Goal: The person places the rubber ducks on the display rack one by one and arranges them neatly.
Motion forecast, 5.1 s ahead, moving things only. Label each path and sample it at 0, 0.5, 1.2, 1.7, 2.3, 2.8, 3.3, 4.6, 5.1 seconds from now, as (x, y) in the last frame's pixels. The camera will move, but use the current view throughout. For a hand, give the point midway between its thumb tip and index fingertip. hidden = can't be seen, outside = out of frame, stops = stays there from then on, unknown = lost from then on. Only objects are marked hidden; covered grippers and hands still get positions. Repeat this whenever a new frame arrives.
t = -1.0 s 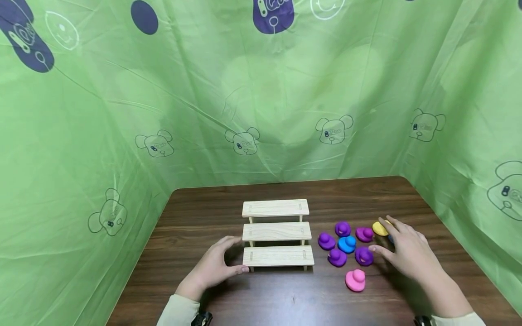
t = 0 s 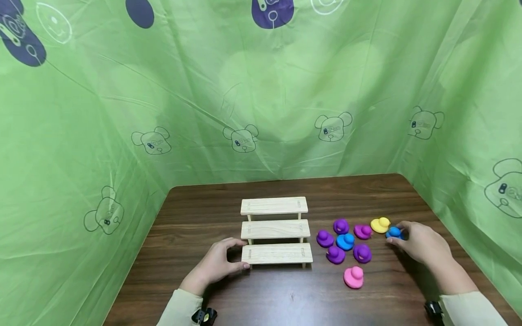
blue rubber duck: (395, 235) (396, 236) (397, 234) (397, 228) (377, 212) (341, 202) (316, 198) (297, 201) (297, 202)
right hand: (394, 235) (396, 236) (393, 235) (395, 229) (376, 211) (340, 202) (314, 199) (294, 202) (302, 201)

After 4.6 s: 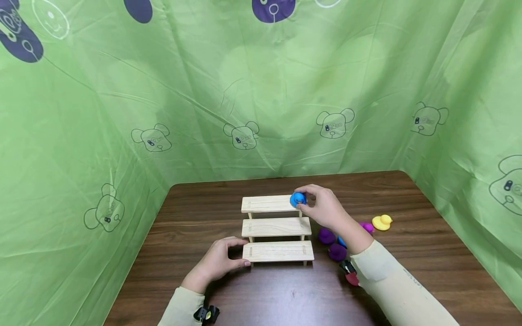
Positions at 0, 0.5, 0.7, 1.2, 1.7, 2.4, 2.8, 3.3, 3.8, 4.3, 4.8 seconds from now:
yellow rubber duck: (382, 223) (382, 223) (382, 223) (382, 223) (382, 223) (381, 226) (382, 226) (381, 226) (381, 220) (368, 211) (354, 204)
right hand: (295, 200) (303, 199) (314, 198) (354, 201) (382, 216) (382, 226) (382, 228) (381, 227) (380, 219) (366, 212) (351, 206)

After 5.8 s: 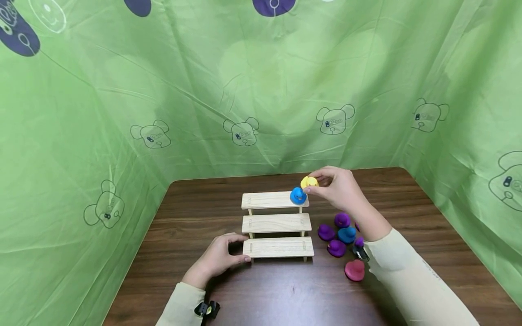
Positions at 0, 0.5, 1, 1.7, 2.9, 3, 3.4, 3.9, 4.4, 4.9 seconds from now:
yellow rubber duck: (309, 184) (293, 187) (279, 194) (275, 196) stops
right hand: (306, 185) (288, 189) (273, 196) (271, 199) (309, 193) (316, 194) (347, 200) (366, 214) (366, 221) (365, 222)

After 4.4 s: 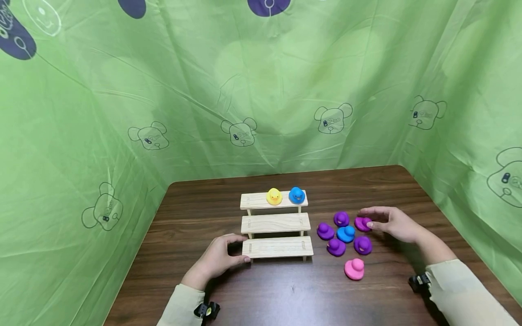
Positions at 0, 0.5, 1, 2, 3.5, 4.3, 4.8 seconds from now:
magenta rubber duck: (363, 224) (363, 224) (364, 223) (363, 213) (298, 183) (263, 188) (252, 193)
right hand: (365, 220) (364, 221) (364, 223) (363, 213) (295, 183) (257, 190) (246, 196)

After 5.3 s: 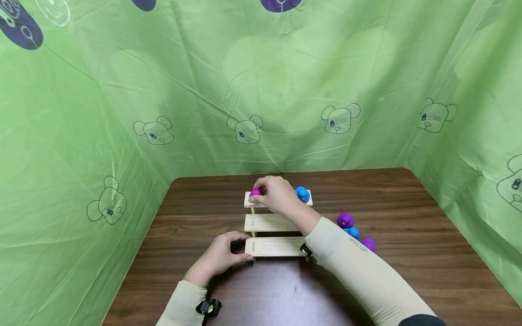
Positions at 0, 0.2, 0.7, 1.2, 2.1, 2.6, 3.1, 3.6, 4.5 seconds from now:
right hand: (250, 198) (250, 198) (250, 195) (267, 188) (332, 192) (349, 206) (348, 217) (346, 219) (345, 220)

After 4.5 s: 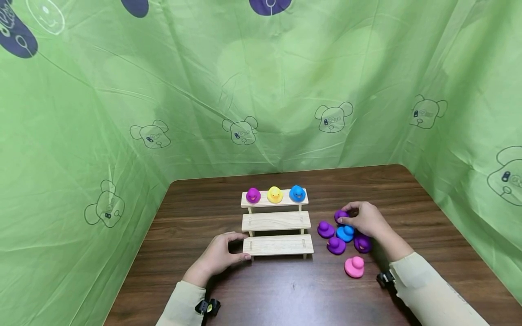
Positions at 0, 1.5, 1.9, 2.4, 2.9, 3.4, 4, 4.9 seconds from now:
purple rubber duck: (342, 216) (326, 209) (314, 213) (303, 217) stops
right hand: (341, 217) (326, 210) (315, 213) (303, 219) (300, 220) (299, 219) (309, 218) (331, 229)

